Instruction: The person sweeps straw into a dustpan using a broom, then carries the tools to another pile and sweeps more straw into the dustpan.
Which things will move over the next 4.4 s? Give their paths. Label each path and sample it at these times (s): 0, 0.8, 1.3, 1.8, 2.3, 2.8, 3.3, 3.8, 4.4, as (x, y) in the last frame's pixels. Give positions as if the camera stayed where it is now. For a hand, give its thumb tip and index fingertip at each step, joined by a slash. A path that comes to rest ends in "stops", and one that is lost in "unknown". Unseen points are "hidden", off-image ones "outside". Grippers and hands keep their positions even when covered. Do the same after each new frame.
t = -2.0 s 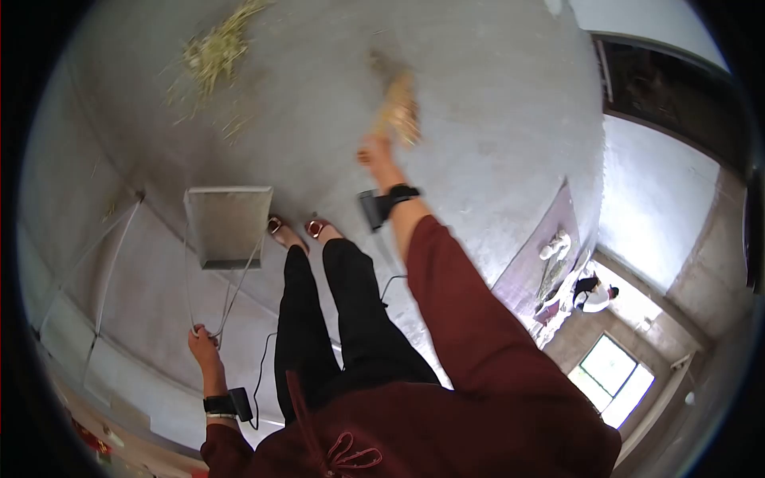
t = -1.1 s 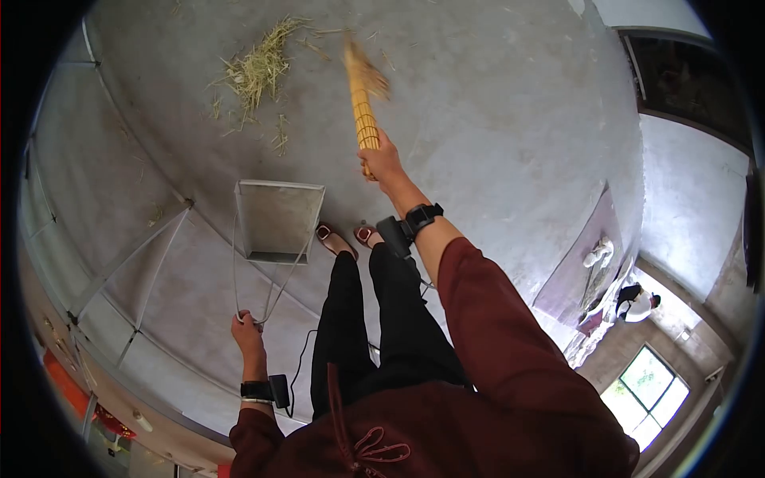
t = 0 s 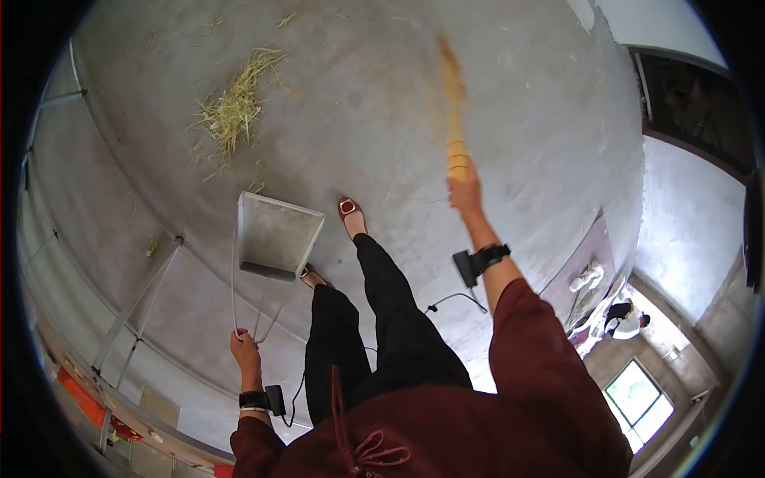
yellow straw hand broom: (454, 119) (417, 86) (292, 98) (244, 273) (198, 190) (195, 254) (151, 227) (142, 163) (163, 237)
metal dustpan with wire handle: (276, 239) (278, 242) (290, 265) (321, 288) (326, 299) (294, 281) (269, 260) stops
left hand: (244, 334)/(246, 332) (267, 350)/(269, 347) (277, 361)/(279, 360) (309, 379)/(314, 377) (317, 382)/(322, 380) (279, 367)/(285, 367) (242, 344)/(248, 344) (189, 367)/(178, 366) (106, 351)/(89, 350)
right hand: (449, 177)/(461, 154) (422, 157)/(433, 128) (310, 134)/(311, 116) (290, 281)/(280, 260) (230, 195)/(226, 177) (211, 240)/(213, 231) (171, 228)/(172, 217) (160, 159)/(163, 159) (174, 220)/(177, 217)

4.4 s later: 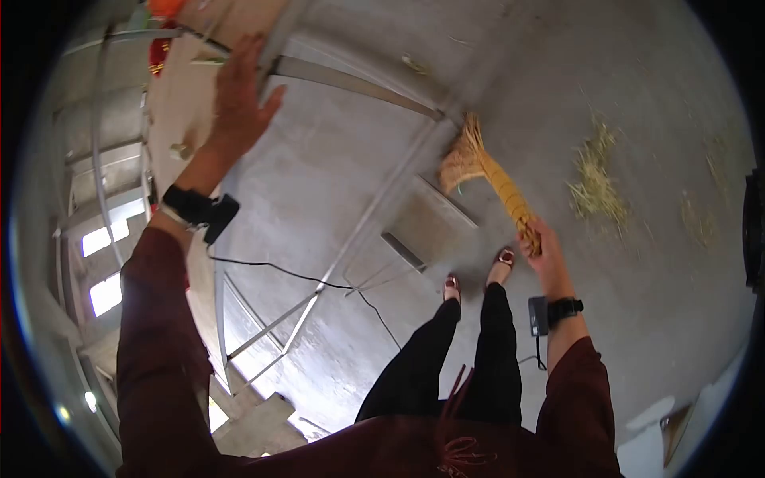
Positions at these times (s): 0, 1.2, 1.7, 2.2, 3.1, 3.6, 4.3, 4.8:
yellow straw hand broom: (496, 177) (451, 50) (424, 52) (424, 35) (487, 28) (467, 29) (383, 12) outside
left hand: (278, 83)/(263, 37) (269, 74)/(262, 39) (269, 72)/(261, 40) (264, 81)/(255, 47) (261, 84)/(253, 47) (268, 78)/(262, 42) (249, 121)/(237, 86) (262, 88)/(257, 51)
right hand: (532, 224)/(527, 212) (501, 92)/(498, 68) (481, 81)/(463, 59) (471, 51)/(461, 35) (534, 53)/(522, 33) (512, 53)/(503, 36) (387, 26)/(391, 17) (539, 30)/(541, 19)

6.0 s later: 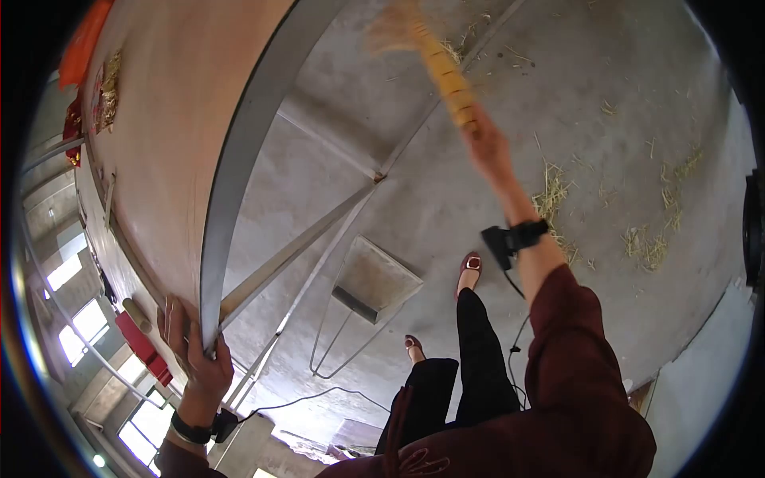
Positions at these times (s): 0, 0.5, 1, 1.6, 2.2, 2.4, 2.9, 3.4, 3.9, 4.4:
yellow straw hand broom: (438, 62) (501, 70) (493, 163) (598, 159) (597, 128) (595, 123) (556, 49) (351, 102) (481, 105) (560, 212)
left hand: (208, 333)/(192, 320) (211, 333)/(192, 318) (212, 335)/(193, 323) (211, 335)/(194, 324) (211, 335)/(195, 325) (215, 335)/(196, 322) (211, 335)/(193, 320) (209, 333)/(188, 316) (209, 331)/(193, 318) (221, 341)/(202, 334)
right hand: (466, 125)/(472, 102) (539, 119)/(538, 98) (546, 238)/(552, 211) (602, 238)/(611, 221) (592, 173)/(599, 164) (593, 191)/(601, 178) (570, 96)/(572, 77) (389, 124)/(391, 108) (503, 180)/(512, 160) (579, 268)/(588, 253)

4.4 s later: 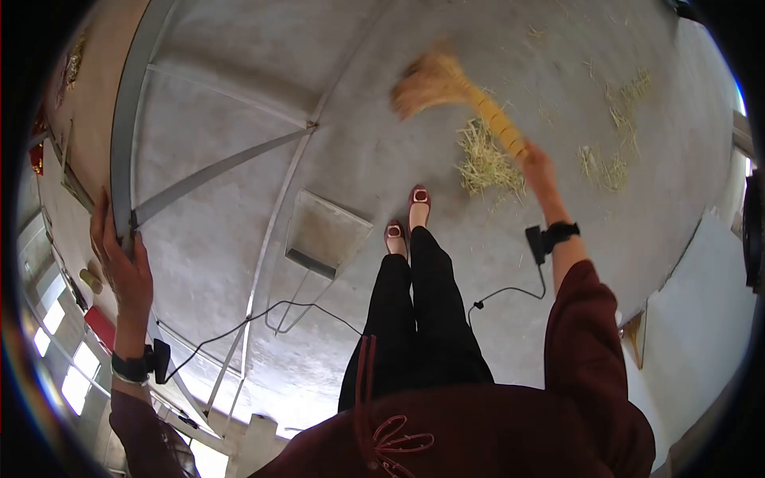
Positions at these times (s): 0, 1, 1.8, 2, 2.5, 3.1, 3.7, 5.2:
yellow straw hand broom: (480, 104) (574, 203) (567, 166) (577, 170) (392, 218) (498, 225) (554, 234) (538, 333)
metal dustpan with wire handle: (326, 234) (326, 234) (326, 234) (326, 234) (326, 234) (326, 234) (326, 234) (379, 188)
pile of loose straw: (485, 158) (541, 211) (608, 153) (593, 123) stops
left hand: (131, 229)/(110, 204) (131, 233)/(112, 213) (132, 232)/(113, 212) (133, 234)/(113, 214) (136, 232)/(117, 216) (135, 229)/(114, 212) (224, 313)/(207, 308) (352, 278)/(348, 282)
right hand: (517, 156)/(524, 142) (581, 258)/(589, 243) (582, 205)/(589, 190) (586, 229)/(595, 212) (432, 254)/(435, 236) (530, 288)/(537, 268) (573, 296)/(582, 282) (528, 351)/(527, 351)

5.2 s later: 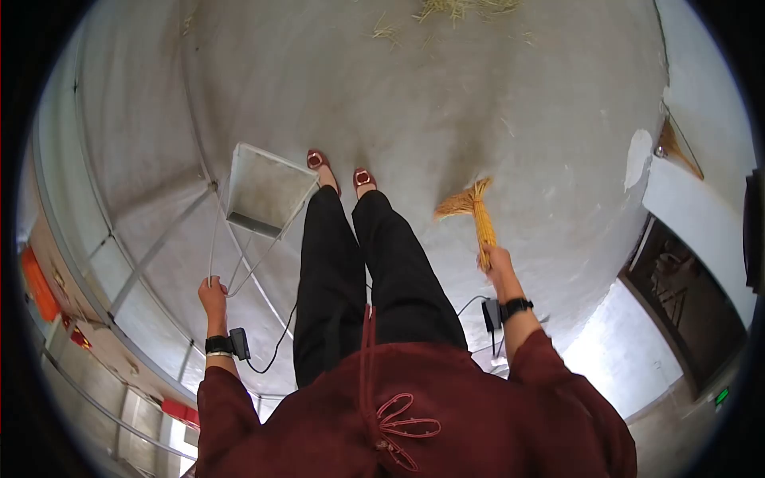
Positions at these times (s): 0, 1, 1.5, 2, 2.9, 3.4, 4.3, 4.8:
yellow straw hand broom: (480, 215) (533, 160) (555, 42) (577, 98) (601, 77) outside outside (395, 93)
metal dustpan with wire handle: (267, 191) (297, 118) (323, 82) (352, 63) (367, 41) (394, 36) (393, 127) (411, 191)
left hand: (214, 277)/(218, 280) (205, 160)/(211, 164) (225, 123)/(229, 129) (260, 80)/(265, 85) (290, 46)/(290, 56) (332, 58)/(339, 66) (379, 223)/(386, 224) (414, 282)/(424, 279)
right hand: (481, 243)/(482, 243) (512, 173)/(518, 168) (552, 103)/(561, 91) (563, 89)/(562, 90) (580, 67)/(581, 72) (601, 20)/(606, 10) outside (443, 97)/(428, 96)

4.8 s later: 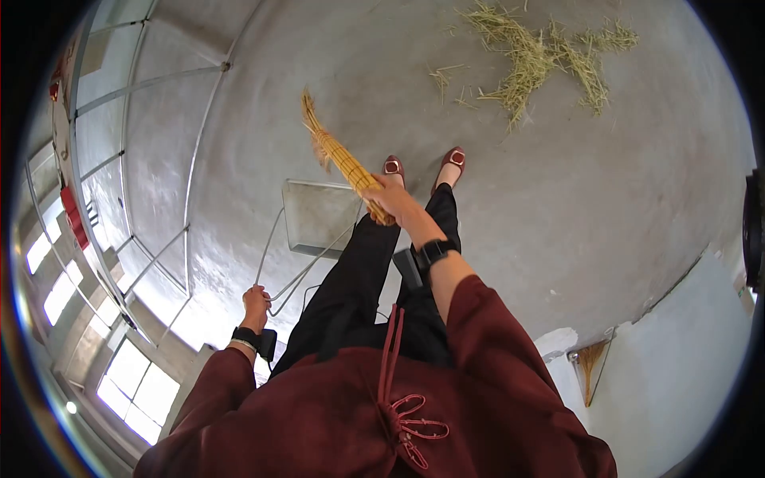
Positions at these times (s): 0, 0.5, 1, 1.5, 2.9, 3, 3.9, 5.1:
yellow straw hand broom: (343, 160) (540, 83) (340, 135) (552, 13) outside outside outside outside
metal dustpan with wire handle: (320, 219) (320, 210) (328, 205) (326, 203) (293, 87) (294, 83) (301, 7) outside
left hand: (256, 283)/(263, 287) (263, 290)/(271, 293) (269, 296)/(278, 299) (268, 290)/(278, 293) (226, 180)/(237, 185) (225, 175)/(235, 179) (214, 91)/(225, 95) (213, 29)/(225, 33)
right hand: (370, 198)/(369, 183) (568, 146)/(569, 129) (380, 161)/(378, 145) (574, 56)/(570, 47) outside outside outside outside

